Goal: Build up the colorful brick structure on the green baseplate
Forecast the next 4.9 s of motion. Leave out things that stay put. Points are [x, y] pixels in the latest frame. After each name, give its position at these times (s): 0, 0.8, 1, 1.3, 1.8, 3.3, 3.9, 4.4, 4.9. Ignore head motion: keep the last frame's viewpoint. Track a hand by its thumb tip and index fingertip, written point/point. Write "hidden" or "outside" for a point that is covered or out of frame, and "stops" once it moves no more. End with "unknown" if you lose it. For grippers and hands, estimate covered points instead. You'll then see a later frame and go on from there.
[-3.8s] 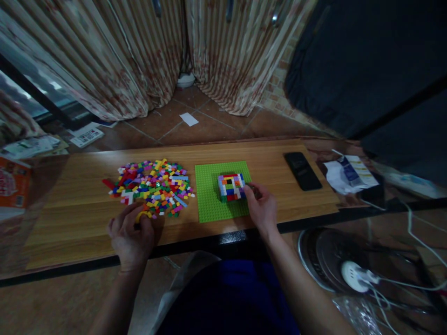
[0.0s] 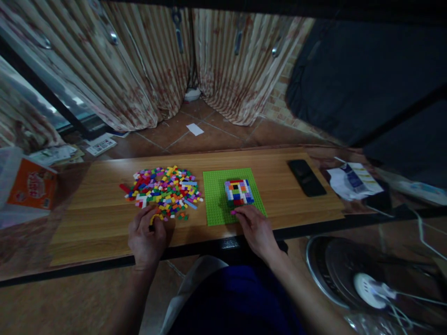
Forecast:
small pink-purple brick: [233, 213] [236, 199] [236, 198] [236, 197] [236, 195] [236, 193] hidden hidden hidden
long light blue brick: [191, 204] [191, 204] [191, 204] [191, 204] [191, 204] [194, 206] [233, 202] [234, 199] [238, 202]
left hand: [158, 217]/[159, 211] [157, 217]/[159, 211] [157, 217]/[159, 211] [157, 217]/[158, 211] [157, 217]/[159, 211] [156, 219]/[157, 211] [206, 213]/[207, 204] [228, 203]/[230, 197] [229, 203]/[230, 197]
right hand: [237, 214]/[232, 213] [239, 197]/[236, 198] [239, 198]/[236, 198] [240, 197]/[237, 195] [238, 191]/[249, 178] [199, 210]/[200, 211] [241, 203]/[236, 201] [242, 200]/[236, 197] [249, 197]/[247, 191]

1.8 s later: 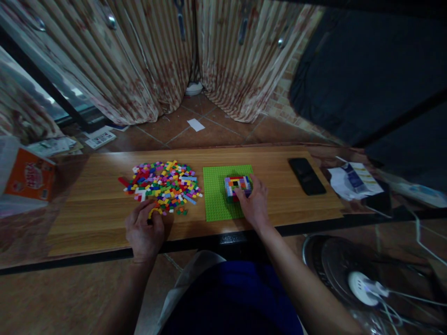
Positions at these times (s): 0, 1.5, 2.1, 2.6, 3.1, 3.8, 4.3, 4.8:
long light blue brick: [190, 199] [193, 201] [232, 198] [233, 195] [236, 198] [236, 195] [237, 194] [238, 197]
left hand: [156, 211]/[157, 205] [154, 213]/[155, 205] [204, 209]/[206, 199] [227, 199]/[229, 193] [228, 199]/[230, 193] [229, 193]/[225, 186] [228, 193]/[225, 185] [200, 218]/[200, 211]
right hand: [238, 188]/[249, 175] [198, 205]/[198, 206] [240, 200]/[235, 197] [242, 196]/[236, 193] [248, 193]/[247, 187] [243, 190]/[248, 184] [246, 189]/[248, 184] [267, 190]/[264, 186]

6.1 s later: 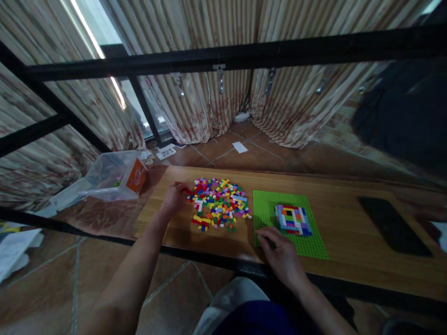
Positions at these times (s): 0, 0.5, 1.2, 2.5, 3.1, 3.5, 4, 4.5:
green baseplate with colorful brick structure: [287, 222] [287, 222] [287, 222] [287, 222] [302, 230] [310, 225] [297, 226] [292, 225]
long red brick: [188, 192] [219, 214] [291, 227] [294, 230] [302, 237] hidden hidden hidden
left hand: [185, 193]/[190, 191] [216, 218]/[216, 215] [279, 226]/[281, 226] [280, 237]/[281, 233] [238, 304]/[237, 300] [239, 320]/[241, 314] [232, 320]/[231, 311] [235, 325]/[242, 318]
right hand: [260, 237]/[254, 235] [269, 247]/[263, 237] [301, 231]/[296, 227] [303, 224]/[305, 207] [299, 241]/[301, 212] [293, 221]/[315, 215] [293, 229]/[299, 215] [311, 232]/[310, 223]

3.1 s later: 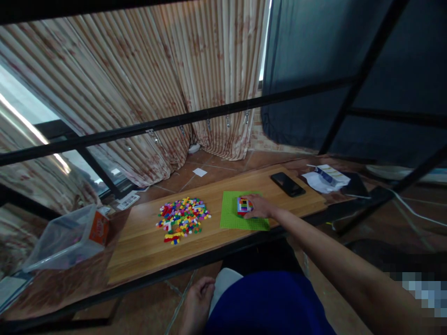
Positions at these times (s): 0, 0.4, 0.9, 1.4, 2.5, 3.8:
green baseplate with colorful brick structure: [243, 209] [246, 204] [237, 208] [235, 209] stops
left hand: [215, 284]/[217, 285] [221, 297]/[224, 295] [218, 303]/[217, 300] [219, 304]/[224, 297] [211, 298]/[212, 295] [227, 202]/[229, 199]
right hand: [245, 218]/[241, 199] [237, 206]/[250, 198] [237, 211]/[239, 201] [247, 208]/[247, 204] [244, 212]/[242, 206] [235, 197]/[232, 195]

